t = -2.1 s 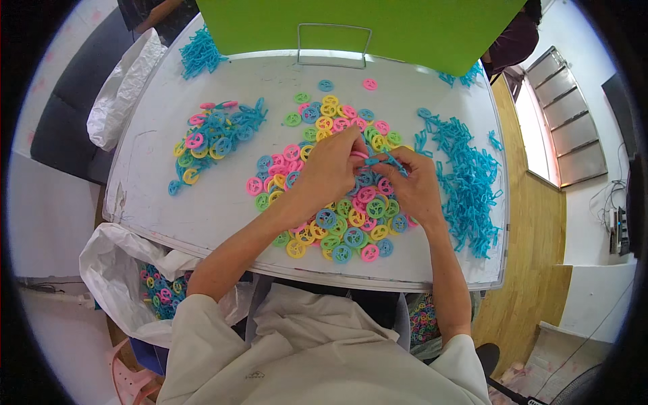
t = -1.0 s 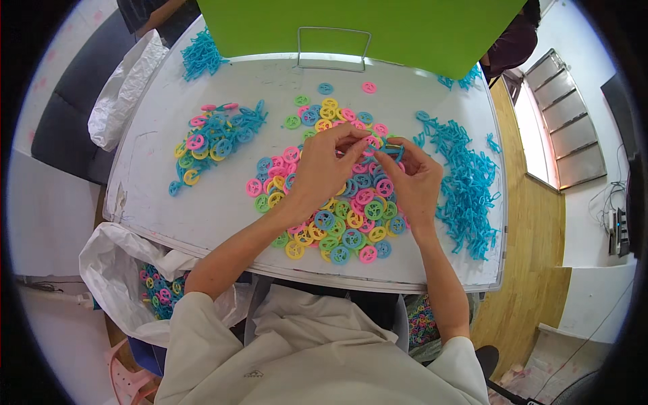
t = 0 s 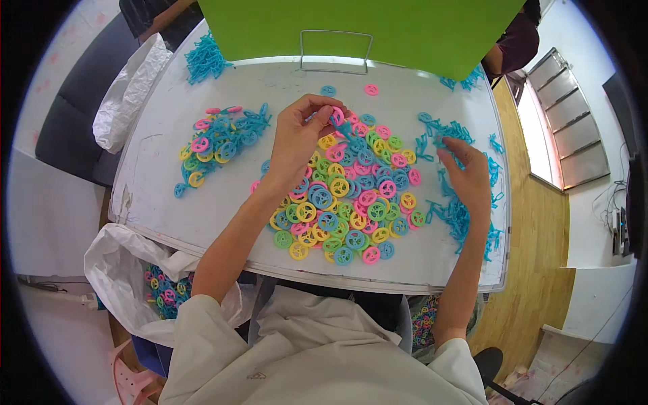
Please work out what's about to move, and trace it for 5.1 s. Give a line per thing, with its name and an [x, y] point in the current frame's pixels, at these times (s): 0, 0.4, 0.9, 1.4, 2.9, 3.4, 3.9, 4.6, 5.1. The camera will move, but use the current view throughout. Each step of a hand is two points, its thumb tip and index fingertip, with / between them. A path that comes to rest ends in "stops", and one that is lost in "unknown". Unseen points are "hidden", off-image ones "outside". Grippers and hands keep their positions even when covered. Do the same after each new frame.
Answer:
blue plastic toy frame: [349, 133] [304, 124] [256, 118] stops
pink plastic wheel: [337, 116] [266, 92] [263, 109] stops
blue plastic toy frame: hidden [422, 146] [397, 152] [387, 157] [388, 148] [401, 142] [418, 143] [405, 144] [402, 147]
pink plastic wheel: hidden hidden [338, 151] [365, 148] [372, 146] [378, 139] [414, 165] hidden hidden
left hand: [331, 106]/[340, 104] [266, 93]/[273, 82] [341, 153]/[340, 141] [366, 142]/[363, 144] [367, 142]/[371, 137] [373, 144]/[377, 136] [364, 168]/[369, 154] [361, 172]/[375, 155] [359, 163]/[362, 152]
right hand: [439, 158]/[442, 149] [429, 142]/[421, 125] [400, 148]/[390, 144] [386, 163]/[386, 153] [382, 157]/[383, 143] [395, 147]/[400, 135] [427, 141]/[413, 123] [401, 147]/[397, 136] [394, 153]/[393, 142]

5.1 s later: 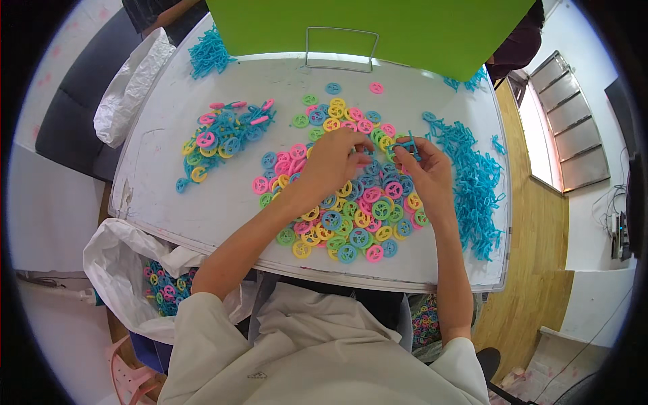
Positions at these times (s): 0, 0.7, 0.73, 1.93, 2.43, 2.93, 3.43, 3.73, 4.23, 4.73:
blue plastic toy frame: [407, 146] [395, 153] [395, 153] [398, 162] [400, 155] [270, 88] hidden hidden hidden hidden
pink plastic wheel: hidden hidden hidden [393, 183] [333, 142] [269, 104] hidden hidden hidden hidden
pink plastic wheel: [361, 150] [371, 152] [371, 153] [384, 150] [383, 147] [258, 71] hidden hidden hidden hidden
left hand: [363, 161]/[366, 150] [373, 145]/[370, 145] [373, 146]/[370, 146] [378, 146]/[383, 138] [377, 145]/[382, 138] [254, 69]/[262, 63] [262, 78]/[269, 71] [340, 113]/[341, 96] [382, 114]/[377, 106] [324, 215]/[329, 166]
right hand: [398, 151]/[397, 141] [387, 160]/[387, 149] [386, 161]/[386, 149] [393, 152]/[390, 149] [393, 154]/[397, 147] [519, 209]/[443, 189] [555, 301]/[479, 313] [544, 272]/[483, 280] [412, 115]/[417, 109] [404, 130]/[394, 119]

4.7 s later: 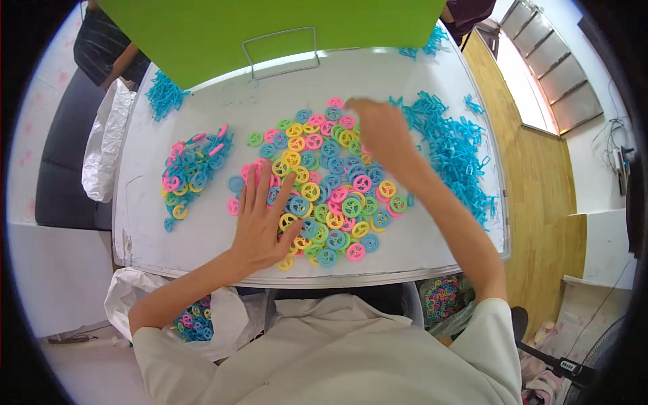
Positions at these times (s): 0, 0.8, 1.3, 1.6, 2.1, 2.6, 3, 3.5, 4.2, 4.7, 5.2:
blue plastic toy frame: hidden [396, 137] [368, 137] [366, 144] [363, 145] [367, 139] [366, 134] [366, 128] [387, 131] [372, 140] [370, 146]
green plastic wheel: hidden [341, 138] [332, 132] [338, 142] [336, 148] [343, 141] [345, 140] [351, 141] [386, 161] [372, 169] [366, 178]
left hand: [300, 223]/[293, 175] [344, 146]/[342, 130] [330, 129]/[334, 130] [336, 137]/[339, 140] [329, 147]/[335, 140] [334, 140]/[340, 127] [335, 144]/[339, 132] [338, 142]/[338, 129] [337, 150]/[342, 135] [340, 139]/[346, 131] [334, 148]/[344, 139]
right hand: [365, 117]/[353, 108] [396, 148]/[399, 130] [367, 138]/[368, 132] [362, 149]/[364, 140] [360, 150]/[360, 142] [356, 150]/[357, 135] [356, 150]/[358, 140] [362, 136]/[361, 119] [373, 129]/[362, 125] [359, 144]/[359, 139] [355, 151]/[353, 147]

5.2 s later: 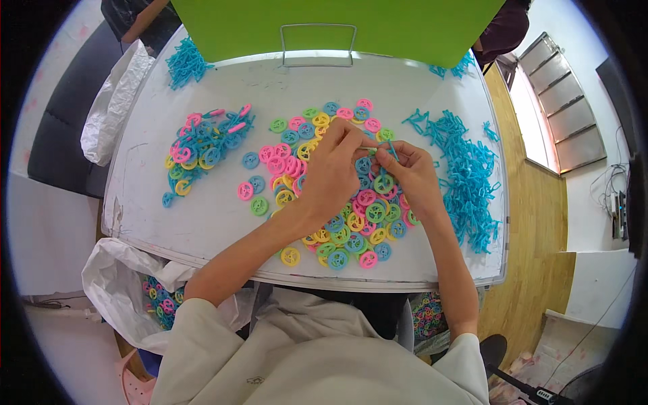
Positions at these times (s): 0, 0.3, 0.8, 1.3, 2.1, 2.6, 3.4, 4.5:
blue plastic toy frame: [392, 152] [388, 150] [389, 150] [289, 91] hidden hidden hidden hidden
green plastic wheel: [369, 151] [367, 143] [370, 145] [279, 76] hidden hidden hidden hidden
blue plastic toy frame: hidden hidden hidden hidden [439, 167] [396, 145] [384, 153] [390, 147]
green plastic wheel: hidden hidden hidden hidden hidden [355, 135] [359, 151] [369, 143]
left hand: [358, 147]/[372, 140] [360, 141]/[363, 132] [363, 145]/[366, 136] [266, 74]/[278, 71] [276, 123]/[282, 114] [354, 135]/[357, 129] [355, 150]/[361, 147] [364, 140]/[370, 130]
right hand: [377, 154]/[375, 150] [379, 153]/[379, 142] [377, 150]/[381, 143] [426, 135]/[425, 126] [432, 174]/[439, 163] [396, 148]/[392, 138] [384, 161]/[381, 148] [382, 152]/[383, 137]

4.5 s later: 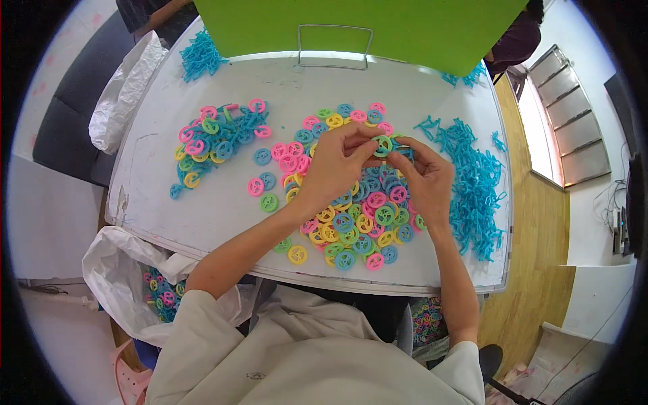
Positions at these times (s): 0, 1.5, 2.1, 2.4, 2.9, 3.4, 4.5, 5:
blue plastic toy frame: [402, 151] [391, 156] [396, 143] [413, 145] [415, 153] [411, 153] [396, 153] [401, 155]
green plastic wheel: [382, 146] [373, 159] [374, 144] [399, 162] [400, 171] [401, 180] [386, 183] [387, 185]
green plastic wheel: hidden hidden hidden hidden [332, 111] [384, 149] [377, 145] [385, 147]
left hand: [378, 143]/[383, 133] [374, 152]/[378, 138] [369, 139]/[378, 130] [386, 166]/[400, 151] [324, 114]/[329, 103] [381, 145]/[384, 140] [374, 145]/[374, 139] [378, 150]/[383, 137]
right hand: [394, 156]/[396, 141] [386, 164]/[386, 149] [395, 152]/[397, 134] [418, 141]/[406, 129] [401, 150]/[393, 149] [396, 151]/[393, 148] [389, 155]/[387, 143] [390, 156]/[390, 152]

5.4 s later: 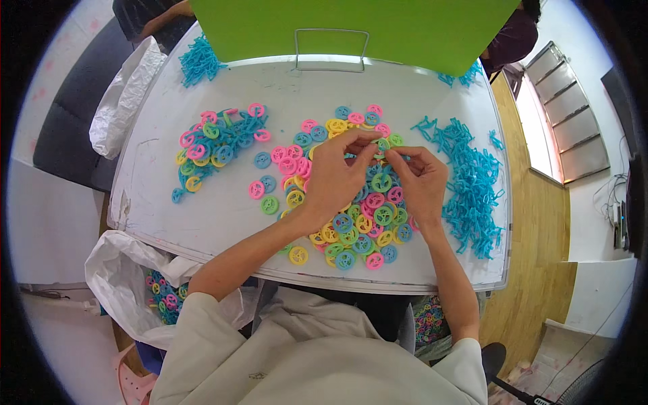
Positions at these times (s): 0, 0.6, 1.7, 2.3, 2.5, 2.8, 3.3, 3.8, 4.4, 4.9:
blue plastic toy frame: [395, 156] [216, 88] [258, 95] stops
blue plastic toy frame: hidden hidden [399, 156] [396, 168] [398, 166] [401, 151] [398, 151] [394, 152] [402, 141] [421, 144]
yellow plastic wheel: hidden hidden [373, 143] [371, 154] [374, 156] [382, 146] [379, 146] [376, 148] [376, 142] [418, 174]
left hand: [373, 148]/[378, 135] [206, 84]/[213, 70] [373, 139]/[374, 139] [373, 152]/[371, 150] [373, 153]/[370, 152] [376, 149]/[382, 139] [373, 146]/[382, 134] [373, 148]/[381, 134] [376, 150]/[380, 136] [328, 128]/[331, 111]
right hand: [389, 156]/[390, 150] [440, 151]/[434, 132] [391, 163]/[402, 147] [387, 175]/[387, 161] [385, 172]/[388, 160] [393, 158]/[399, 137] [390, 155]/[393, 136] [386, 159]/[389, 142] [400, 150]/[410, 127] [415, 141]/[403, 131]

